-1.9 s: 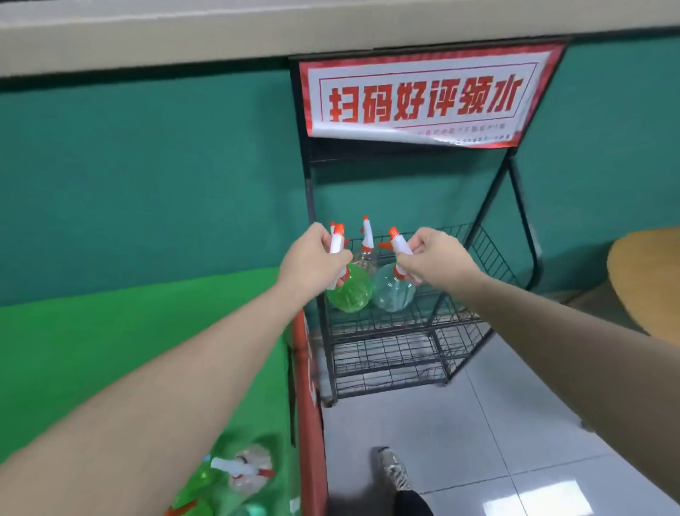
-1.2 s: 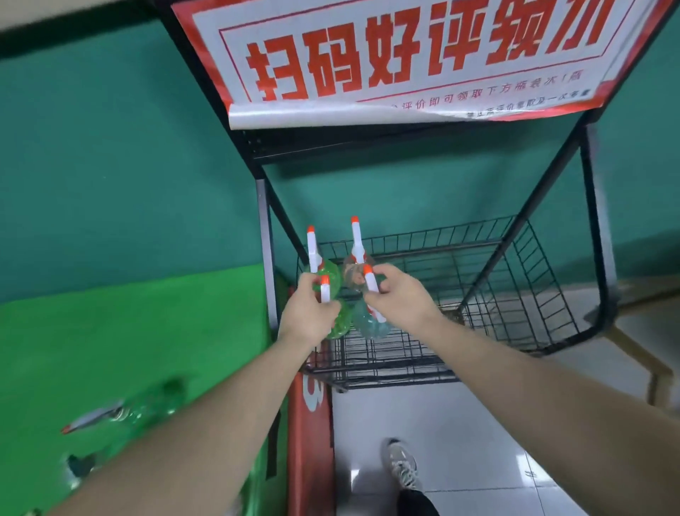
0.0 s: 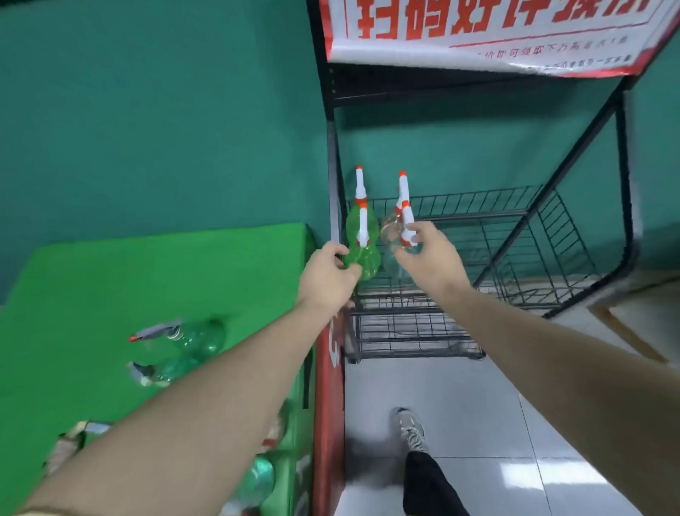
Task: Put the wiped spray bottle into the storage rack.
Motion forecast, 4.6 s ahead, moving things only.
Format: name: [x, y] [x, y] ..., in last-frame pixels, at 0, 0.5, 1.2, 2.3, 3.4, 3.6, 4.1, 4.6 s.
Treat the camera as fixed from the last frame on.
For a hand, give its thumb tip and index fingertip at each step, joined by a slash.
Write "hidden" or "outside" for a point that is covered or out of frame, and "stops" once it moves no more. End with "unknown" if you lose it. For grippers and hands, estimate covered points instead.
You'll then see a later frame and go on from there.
green spray bottle with gray and blue trigger: [192, 442] [192, 442] [199, 424] [383, 275] [377, 285] stops
milky pink spray bottle with white trigger: [246, 444] [246, 444] [264, 426] [425, 280] [408, 283] [409, 283] [416, 284] [416, 284]
left hand: [353, 266]/[349, 253] [170, 424]/[162, 399] [186, 407]/[187, 411] [388, 230]/[388, 235] [374, 257]/[371, 256] [378, 258]/[374, 265] [370, 277]/[360, 265] [199, 466]/[202, 443]
right hand: [395, 245]/[406, 225] [212, 436]/[229, 402] [262, 411]/[269, 413] [468, 244]/[429, 243] [423, 260]/[409, 257] [424, 261]/[408, 256] [419, 274]/[409, 258] [212, 489]/[222, 452]

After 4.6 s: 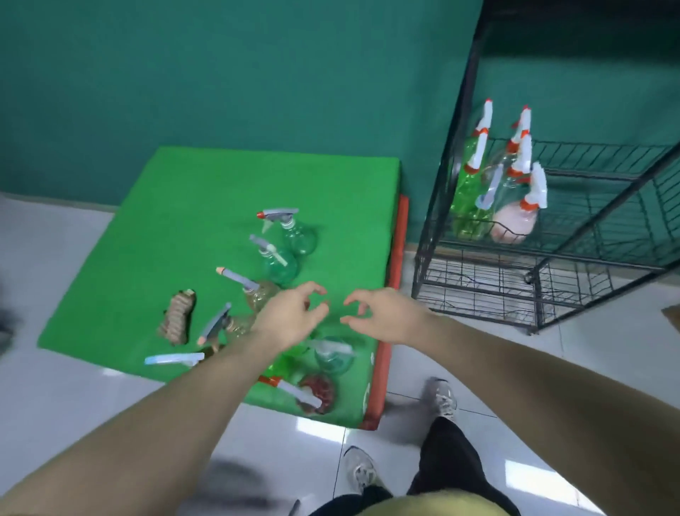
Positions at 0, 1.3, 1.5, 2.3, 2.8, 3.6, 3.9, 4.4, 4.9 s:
dark red spray bottle with red nozzle: [314, 394] [308, 380] [316, 372] [600, 168] [572, 150] [549, 164] [547, 159] stops
teal spray bottle with white trigger: [334, 354] [354, 357] [363, 352] [641, 203] [596, 160] [586, 157] [590, 152] stops
left hand: [328, 302]/[326, 291] [291, 365]/[298, 356] [299, 361]/[313, 345] [642, 99]/[667, 91] [601, 108]/[618, 99] [568, 140]/[575, 134] [561, 126]/[568, 122] [334, 222]/[329, 207] [253, 257]/[264, 242]
right hand: [342, 317]/[342, 300] [356, 336]/[347, 338] [380, 335]/[363, 336] outside [645, 115]/[635, 104] [620, 119]/[622, 110] [622, 94]/[618, 84] [373, 205]/[368, 194] [285, 224]/[281, 204]

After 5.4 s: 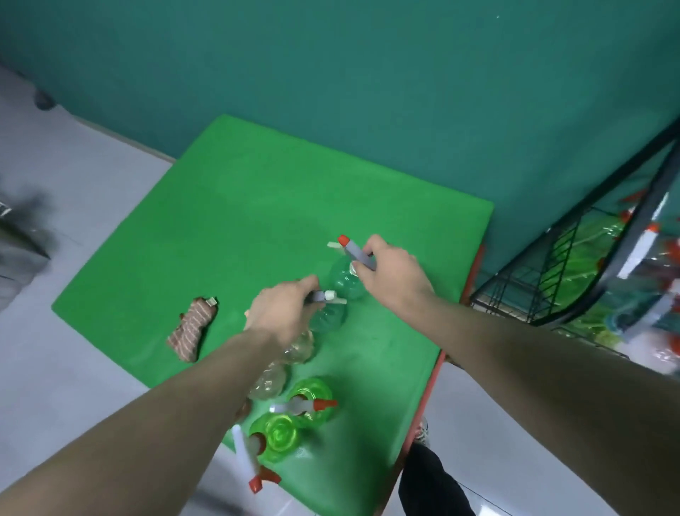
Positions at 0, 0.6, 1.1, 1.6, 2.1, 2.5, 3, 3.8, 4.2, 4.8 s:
teal spray bottle with gray trigger and pale nozzle: [327, 312] [656, 389] outside outside outside outside outside stops
teal spray bottle with gray trigger and red nozzle: [348, 276] outside outside outside outside stops
green spray bottle with white and red trigger: [273, 436] hidden hidden hidden hidden hidden hidden [277, 433] [320, 406] [635, 432]
green spray bottle with white and red trigger: [310, 401] [310, 401] hidden hidden hidden hidden hidden [289, 427] [340, 410] outside
left hand: [322, 300]/[316, 303] outside outside outside outside outside [585, 355]/[587, 337] [232, 467]/[263, 447] [306, 424]/[291, 436] outside
right hand: [358, 259]/[366, 257] outside outside outside outside outside [655, 413]/[663, 402] [300, 417]/[301, 397] [356, 409]/[360, 404] outside

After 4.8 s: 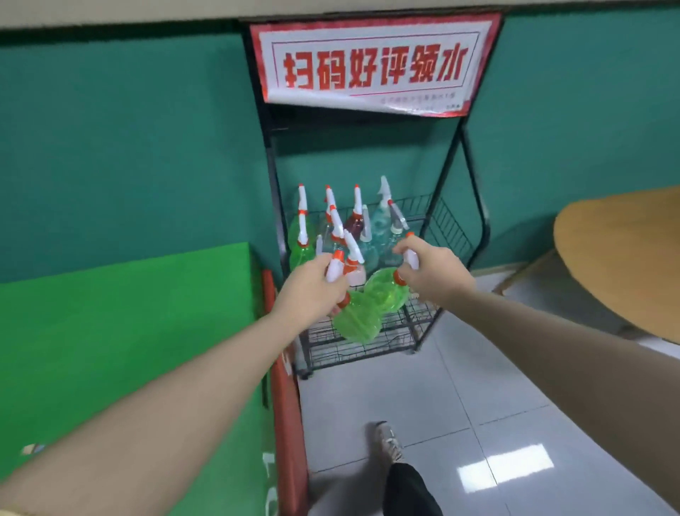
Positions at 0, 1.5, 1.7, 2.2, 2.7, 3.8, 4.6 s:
green spray bottle with white and red trigger: [356, 316] [384, 268] stops
green spray bottle with white and red trigger: [387, 288] [404, 251] [400, 248] [418, 254] stops
clear pink spray bottle with gray trigger: outside outside outside outside outside outside [372, 287]
clear pink spray bottle with gray trigger: [103, 447] [103, 447] [103, 447] [103, 447] [103, 447] [138, 450] [444, 292]
left hand: [343, 280]/[343, 281] [388, 244]/[382, 235] [392, 243]/[378, 234] [328, 253]/[325, 245] [45, 486]/[41, 462] [61, 513]/outside [371, 231]/[374, 224]
right hand: [405, 266]/[395, 255] [422, 242]/[399, 236] [413, 244]/[392, 238] [376, 250]/[367, 238] [107, 469]/[103, 440] [138, 427]/[132, 431] [469, 253]/[454, 236]

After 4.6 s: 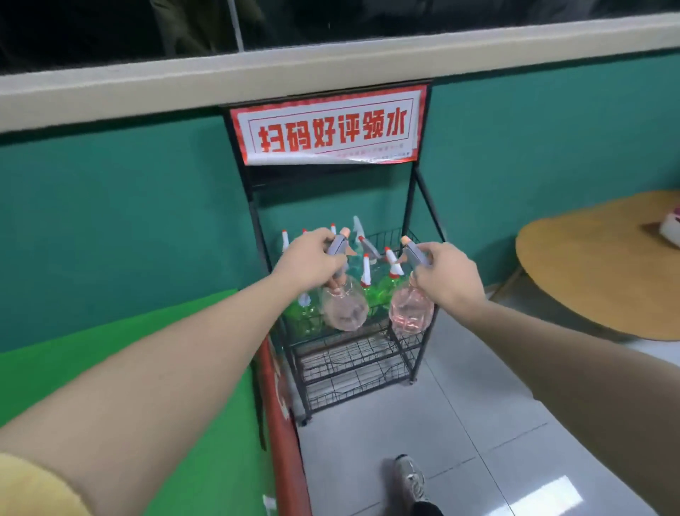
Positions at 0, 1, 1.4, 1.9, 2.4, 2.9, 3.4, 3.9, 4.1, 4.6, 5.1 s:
clear pink spray bottle with gray trigger: [343, 301] [392, 228] [386, 239] stops
clear pink spray bottle with gray trigger: [411, 304] [407, 247] [397, 252] stops
dark red spray bottle with blue nozzle: outside outside outside outside outside outside outside [332, 354] [398, 304] [433, 252] [419, 251]
left hand: [339, 257]/[342, 251] [382, 214]/[378, 212] [387, 222]/[374, 222] [349, 220]/[350, 214] [71, 470]/[68, 452] outside outside [316, 318]/[326, 307] [398, 267]/[398, 249] [388, 248]/[396, 235] [385, 262]/[406, 266]
right hand: [423, 267]/[410, 255] [410, 236]/[410, 233] [399, 240]/[399, 235] [364, 226]/[364, 222] [113, 479]/[115, 446] outside outside [331, 319]/[327, 317] [405, 265]/[401, 264] [447, 222]/[451, 222] [430, 226]/[434, 228]

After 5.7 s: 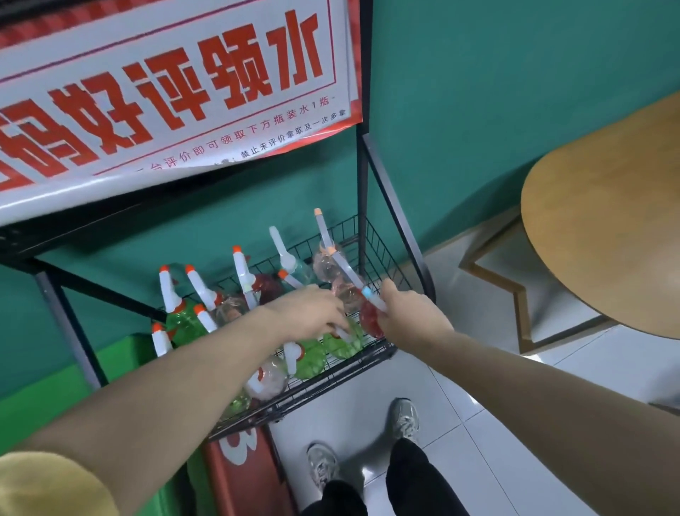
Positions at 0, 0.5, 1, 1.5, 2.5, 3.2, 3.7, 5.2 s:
green spray bottle with white and red trigger: [305, 356] [305, 356] [305, 356] [305, 356] [305, 356] [305, 356] [305, 356] [288, 366]
green spray bottle with white and red trigger: [343, 338] [340, 336] [337, 339] [337, 333] [337, 333] [340, 334] [331, 341] [321, 346]
dark red spray bottle with blue nozzle: [373, 316] [371, 314] [367, 318] [374, 315] [374, 315] [374, 314] [361, 319] [357, 325]
left hand: [339, 327]/[355, 321] [323, 318]/[346, 322] [315, 314]/[346, 325] [301, 268]/[293, 260] [307, 265]/[285, 267] [308, 323]/[349, 318] [312, 322]/[335, 327] [300, 334]/[276, 338]
right hand: [372, 304]/[385, 303] [380, 300]/[382, 294] [376, 303]/[376, 300] [348, 261]/[361, 243] [328, 239]/[344, 219] [375, 304]/[389, 314] [366, 316]/[372, 321] [346, 301]/[372, 311]

